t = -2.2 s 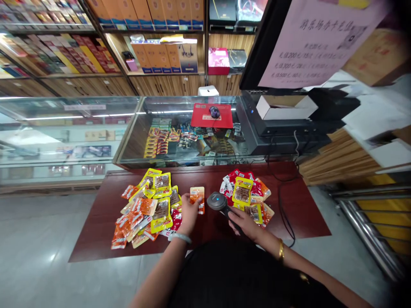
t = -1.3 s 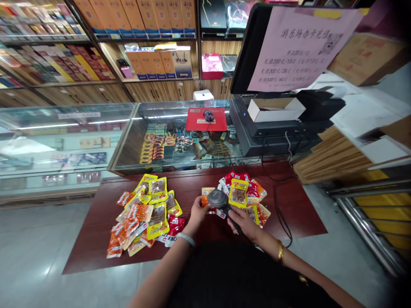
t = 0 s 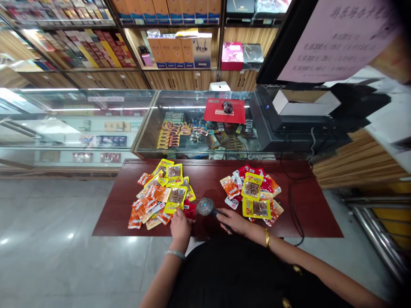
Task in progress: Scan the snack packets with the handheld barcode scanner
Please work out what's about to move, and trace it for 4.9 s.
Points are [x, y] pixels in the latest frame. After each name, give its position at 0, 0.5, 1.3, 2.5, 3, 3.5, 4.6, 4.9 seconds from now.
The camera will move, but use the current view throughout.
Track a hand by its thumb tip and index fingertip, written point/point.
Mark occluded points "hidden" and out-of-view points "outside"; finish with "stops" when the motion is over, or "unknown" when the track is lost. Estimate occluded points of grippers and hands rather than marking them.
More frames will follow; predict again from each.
handheld barcode scanner: [206, 207] [213, 204] [231, 185] [214, 192] [230, 188] [223, 192] [220, 194] [226, 191]
red snack packet: [189, 210] [199, 201] [217, 184] [236, 184] [236, 184] hidden hidden hidden
yellow snack packet: [175, 199] [175, 199] [175, 199] [193, 195] [214, 190] [223, 208] stops
orange snack packet: hidden hidden [169, 211] [169, 211] [169, 211] [169, 211] [203, 195] [211, 192]
right hand: [217, 215]/[212, 213] [223, 212]/[217, 210] [242, 194]/[234, 197] [225, 201]/[219, 200] [240, 199]/[233, 199] [234, 201]/[228, 199] [230, 203]/[223, 200] [236, 201]/[228, 199]

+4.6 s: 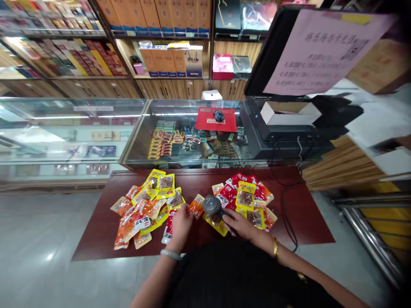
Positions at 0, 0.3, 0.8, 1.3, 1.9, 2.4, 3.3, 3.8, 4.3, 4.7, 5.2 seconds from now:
handheld barcode scanner: [213, 206] [219, 203] [213, 208] [181, 224] [204, 206] [228, 199] [184, 217] [201, 209] [219, 203] [206, 205] [201, 206]
orange snack packet: [196, 207] [204, 203] [229, 197] stops
red snack packet: [171, 224] [171, 224] [171, 224] [173, 222] [193, 209] [228, 190] [237, 208] [237, 208] hidden hidden hidden
red snack packet: hidden hidden hidden hidden [171, 223] [171, 223] [174, 222] [193, 209] [238, 206] stops
yellow snack packet: [175, 200] [175, 200] [175, 200] [175, 200] [175, 200] [175, 200] [175, 200] [175, 200] [175, 200] [177, 202] [183, 210]
left hand: [194, 212]/[190, 210] [203, 209]/[199, 207] [198, 219]/[194, 213] [174, 236]/[165, 226] [197, 216]/[191, 215] [222, 204]/[221, 199] [178, 227]/[172, 230] [195, 217]/[193, 215] unknown
right hand: [223, 216]/[216, 212] [229, 214]/[221, 211] [223, 217]/[218, 215] [188, 231]/[190, 232] [213, 216]/[210, 213] [239, 209]/[231, 208] [192, 224]/[192, 225] [211, 218]/[207, 215] [230, 212]/[223, 211] [216, 214]/[211, 214] [211, 214]/[209, 217]

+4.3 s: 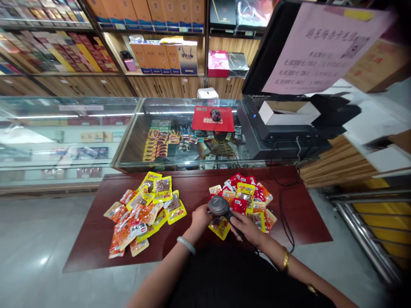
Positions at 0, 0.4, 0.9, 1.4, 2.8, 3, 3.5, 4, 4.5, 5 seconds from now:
handheld barcode scanner: [218, 207] [205, 210] [200, 211] [204, 213] [236, 198] [228, 199] [183, 192] [171, 178] [199, 183] [224, 190]
yellow snack packet: [175, 208] [175, 205] [181, 213] [185, 212] [229, 187] stops
yellow snack packet: [162, 188] [162, 188] [162, 188] [162, 188] [162, 188] [162, 188] [164, 188] [163, 187] [182, 190] [210, 192]
right hand: [231, 217]/[222, 214] [216, 219]/[211, 218] [211, 220]/[208, 222] [215, 221]/[210, 221] [247, 210]/[238, 213] [239, 209]/[232, 212] [191, 198]/[191, 205] [176, 182]/[180, 191] [207, 194]/[208, 198] [235, 204]/[231, 209]

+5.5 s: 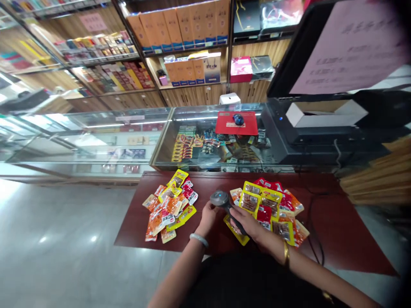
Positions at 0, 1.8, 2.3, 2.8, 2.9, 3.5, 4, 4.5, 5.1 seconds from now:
handheld barcode scanner: [220, 199] [225, 198] [242, 197] [250, 195] [241, 197] [194, 202] [201, 202] [232, 200] [271, 203]
orange snack packet: [173, 205] [207, 188] [231, 186] [268, 201] stops
orange snack packet: hidden [181, 201] [181, 201] [181, 201] [181, 201] [182, 204] [186, 201] [212, 188] [232, 183]
left hand: [222, 206]/[218, 204] [206, 189]/[204, 191] [234, 190]/[228, 191] [235, 196]/[233, 194] [218, 195]/[216, 195] [181, 209]/[184, 213] [186, 204]/[183, 209] [215, 198]/[210, 200] unknown
right hand: [230, 209]/[226, 213] [235, 208]/[229, 208] [254, 208]/[245, 210] [258, 207]/[253, 212] [250, 209]/[245, 211] [200, 207]/[201, 211] [209, 209]/[210, 214] [244, 214]/[238, 216] [282, 216]/[277, 224]

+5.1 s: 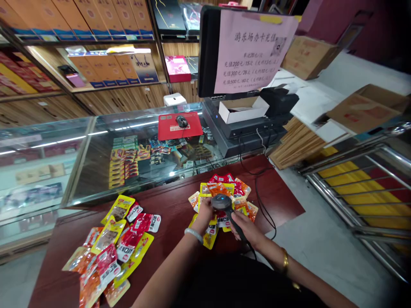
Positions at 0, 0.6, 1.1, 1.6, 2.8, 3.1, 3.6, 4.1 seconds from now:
handheld barcode scanner: [222, 203] [190, 215] [178, 220] [182, 216] [215, 193] [191, 202] [135, 211] [139, 209]
orange snack packet: [187, 193] [204, 182] stops
red snack packet: [148, 222] [151, 225] [162, 220] [169, 217] [215, 201] [219, 205] hidden hidden
right hand: [231, 213]/[231, 220] [200, 224]/[201, 226] [188, 229]/[194, 234] [191, 226]/[194, 229] [225, 203]/[225, 210] [201, 212]/[204, 217] [140, 215]/[147, 219] [145, 215]/[155, 218]

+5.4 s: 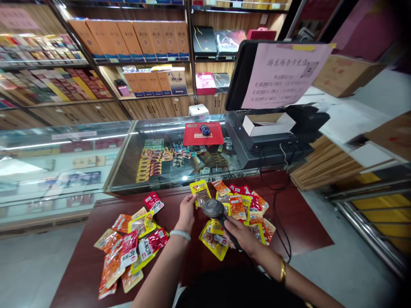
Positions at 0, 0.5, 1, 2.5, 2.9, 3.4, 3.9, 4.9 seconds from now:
handheld barcode scanner: [213, 209] [209, 210] [181, 209] [195, 215] [164, 238] [162, 238] [191, 218] [183, 236]
red snack packet: [153, 203] [153, 203] [153, 202] [206, 203] stops
red snack packet: [130, 248] [130, 248] [130, 248] [130, 248] [127, 253] [129, 247] [173, 228] [204, 220]
left hand: [198, 194]/[196, 196] [187, 202]/[185, 200] [157, 205]/[148, 208] [199, 220]/[195, 214] [131, 259]/[134, 270] [134, 254]/[132, 261] [173, 238]/[170, 234] [155, 249]/[142, 243]
right hand: [224, 221]/[220, 225] [219, 222]/[219, 226] [188, 217]/[192, 223] [203, 224]/[208, 231] [172, 246]/[174, 246] [170, 247]/[173, 246] [201, 230]/[201, 232] [192, 246]/[191, 242]

